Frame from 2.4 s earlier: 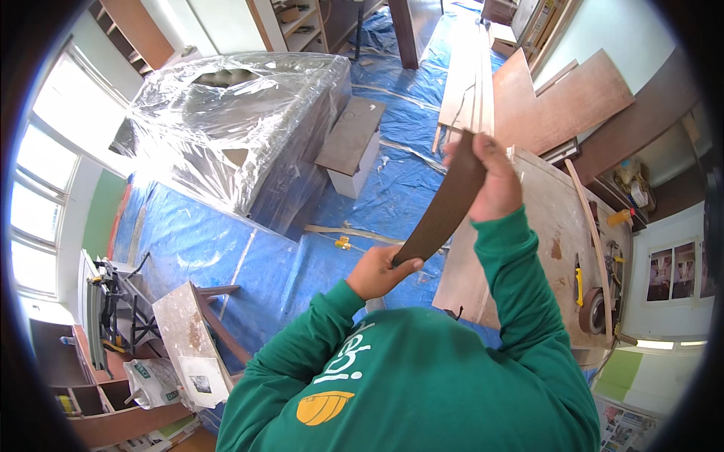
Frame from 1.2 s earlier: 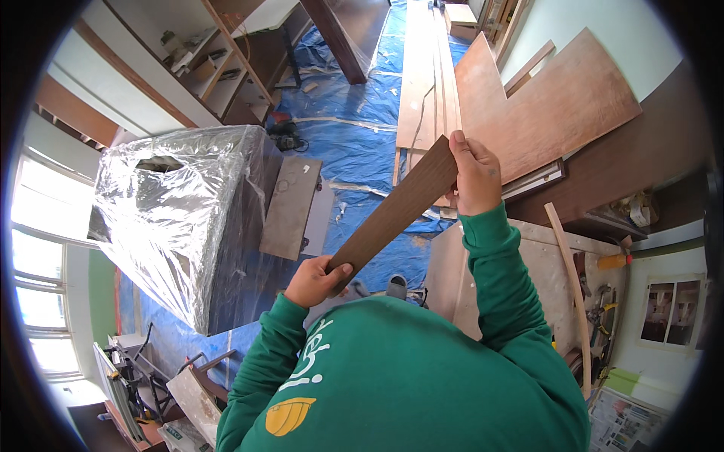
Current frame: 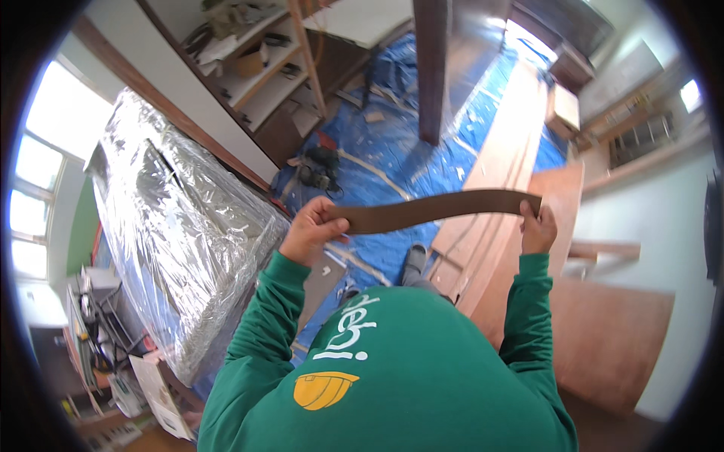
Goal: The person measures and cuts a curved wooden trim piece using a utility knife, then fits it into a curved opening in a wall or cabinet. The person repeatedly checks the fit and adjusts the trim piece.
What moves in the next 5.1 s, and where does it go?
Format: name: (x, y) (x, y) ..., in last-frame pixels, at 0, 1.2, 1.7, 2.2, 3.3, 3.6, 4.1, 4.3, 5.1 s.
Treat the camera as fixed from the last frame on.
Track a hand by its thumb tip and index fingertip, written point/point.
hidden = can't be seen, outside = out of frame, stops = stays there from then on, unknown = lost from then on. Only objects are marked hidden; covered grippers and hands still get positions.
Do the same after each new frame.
dark brown wood veneer trim strip: (436, 207) (305, 80) (273, 77) stops
left hand: (345, 219)/(335, 214) (257, 120)/(250, 128) (245, 113)/(239, 122) (241, 110)/(234, 119) (240, 107)/(243, 108) (238, 107)/(241, 109) (238, 105)/(240, 110) (236, 107)/(240, 109) (237, 115)/(240, 115)
right hand: (524, 204)/(529, 220) (360, 56)/(370, 54) (316, 53)/(325, 53) stops

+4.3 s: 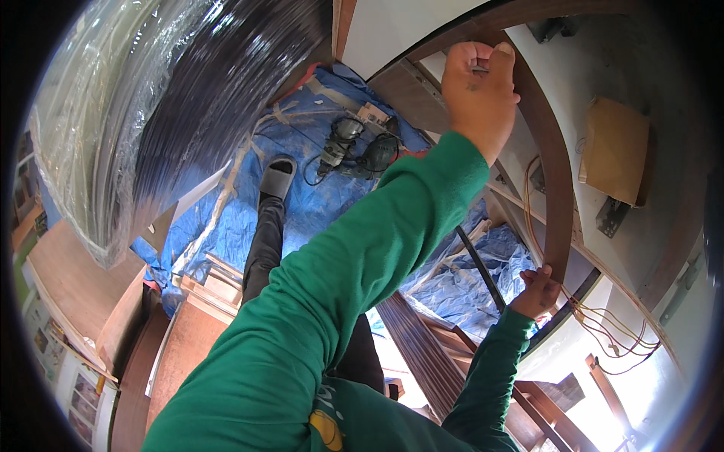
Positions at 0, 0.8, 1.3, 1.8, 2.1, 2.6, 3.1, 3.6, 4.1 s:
dark brown wood veneer trim strip: (553, 153) (547, 164) (537, 154) (530, 137) (527, 132) (531, 130) (530, 126) (538, 136) (535, 134)
left hand: (507, 48)/(495, 55) (476, 41)/(476, 49) (445, 16)/(447, 34) outside/(433, 17) outside/(421, 9) outside/(417, 1) outside/(417, 2) outside/(437, 8) outside/(435, 5)
right hand: (549, 267)/(541, 272) (550, 266)/(550, 264) (552, 226)/(552, 234) (552, 209)/(552, 217) (554, 206)/(555, 215) (570, 211)/(559, 217) (575, 205)/(562, 220) (577, 209)/(563, 223) (576, 209)/(560, 217)

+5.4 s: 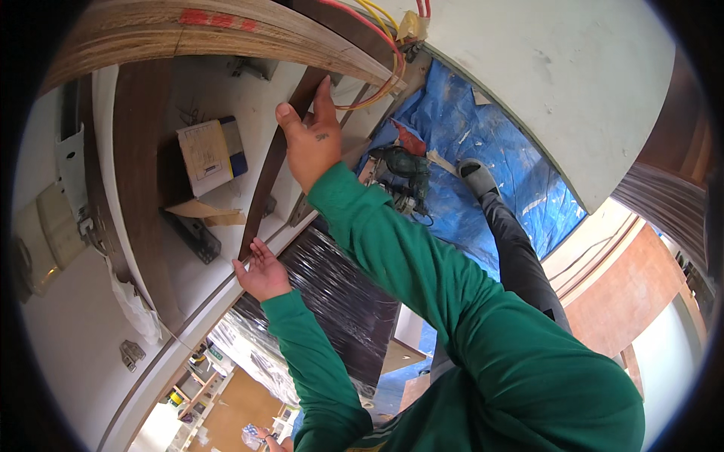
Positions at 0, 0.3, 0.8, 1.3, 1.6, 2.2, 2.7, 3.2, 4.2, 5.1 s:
dark brown wood veneer trim strip: (268, 175) (269, 171) (268, 170) (268, 167) (270, 166) (270, 168) (272, 165) (271, 168) (287, 121) (304, 70)
left hand: (230, 259)/(247, 249) (231, 256)/(249, 246) (229, 256)/(247, 245) (229, 256)/(247, 247) (229, 257)/(247, 246) (229, 256)/(247, 246) (229, 258)/(248, 245) (229, 259)/(249, 246) (275, 122)/(262, 109) (309, 75)/(296, 75)
right hand: (281, 106)/(323, 79) (279, 106)/(324, 75) (285, 94)/(321, 78) (288, 91)/(309, 79) (292, 92)/(306, 80) (290, 91)/(310, 77) (295, 92)/(311, 75) (286, 94)/(310, 71) (288, 91)/(304, 83) (291, 97)/(302, 84)

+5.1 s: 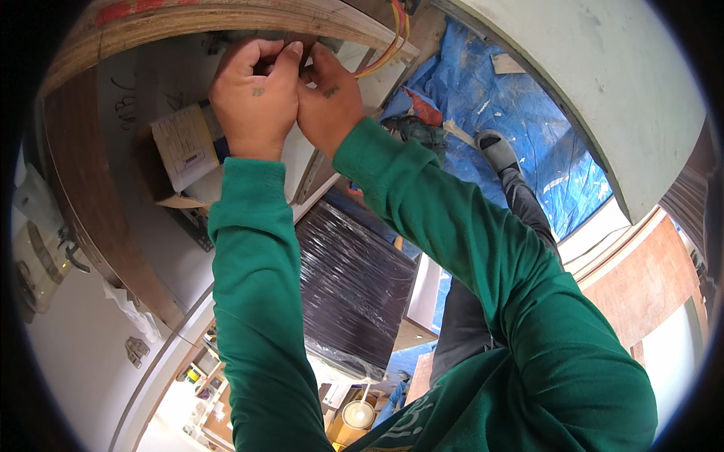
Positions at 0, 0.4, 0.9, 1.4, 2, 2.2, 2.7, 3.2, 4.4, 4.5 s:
dark brown wood veneer trim strip: (292, 41) (276, 54) (275, 62) (278, 64) (282, 51) (285, 51) (286, 168) (280, 166) (250, 151) (248, 152)
left hand: (296, 46)/(282, 46) (299, 46)/(283, 51) (299, 45)/(283, 45) (300, 46)/(285, 45) (305, 44)/(287, 44) (305, 46)/(285, 42) (305, 244)/(292, 239) (275, 227)/(264, 233) (244, 223)/(248, 215) (243, 225)/(247, 217)
right hand: (279, 71)/(294, 56) (280, 72)/(293, 54) (315, 43)/(303, 47) (321, 43)/(313, 47) (312, 33)/(295, 32) (306, 26)/(288, 34) (318, 39)/(310, 37) (317, 21)/(310, 19) (276, 10)/outside (273, 11)/(298, 2)

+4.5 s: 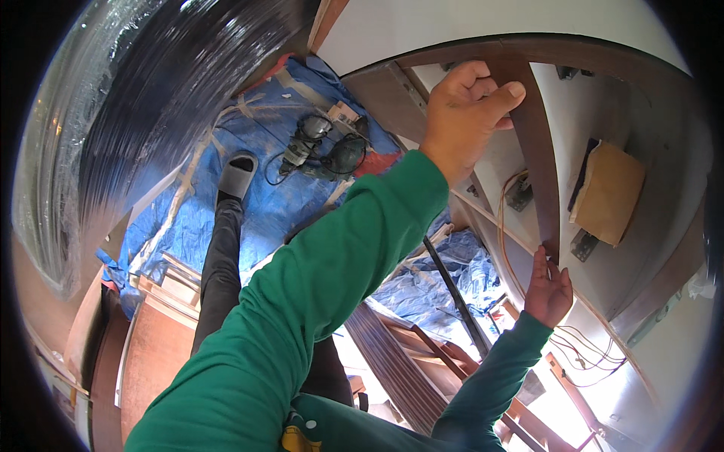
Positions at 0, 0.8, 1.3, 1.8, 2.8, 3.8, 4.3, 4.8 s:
dark brown wood veneer trim strip: (540, 153) (517, 158) (529, 164) (537, 159) (544, 166) (543, 166) (521, 155) (522, 169)
left hand: (518, 88)/(507, 82) (505, 64)/(510, 78) (505, 108)/(490, 93) (517, 89)/(498, 81) (515, 81)/(517, 107) (548, 97)/(512, 113) (531, 96)/(509, 145) (528, 157)/(499, 137)
right hand: (566, 268)/(556, 256) (567, 266)/(555, 254) (567, 267)/(554, 253) (568, 266)/(555, 251) (551, 247)/(548, 242) (549, 229)/(547, 246) (539, 216)/(541, 244) (532, 209)/(537, 244)

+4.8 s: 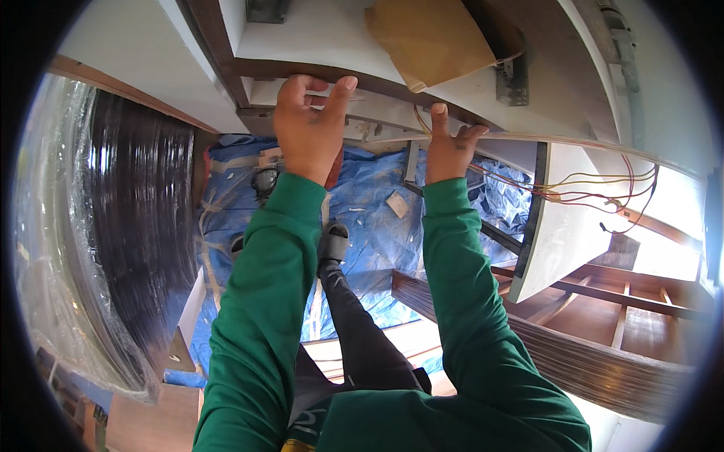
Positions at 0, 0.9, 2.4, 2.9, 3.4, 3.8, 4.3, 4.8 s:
dark brown wood veneer trim strip: (382, 87) (376, 75) (363, 164) (391, 218) (335, 251) (284, 282) (202, 446) outside
left hand: (353, 81)/(325, 91) (330, 78)/(259, 62) (345, 227)/(307, 190) (286, 356)/(278, 339) (316, 403)/(311, 397) (272, 431)/(284, 422) outside outside
right hand: (434, 105)/(484, 126) (453, 101)/(492, 126) (428, 199)/(429, 203) (400, 246)/(404, 242) (395, 215)/(397, 205) (312, 295)/(299, 272) (170, 449)/(155, 435) outside

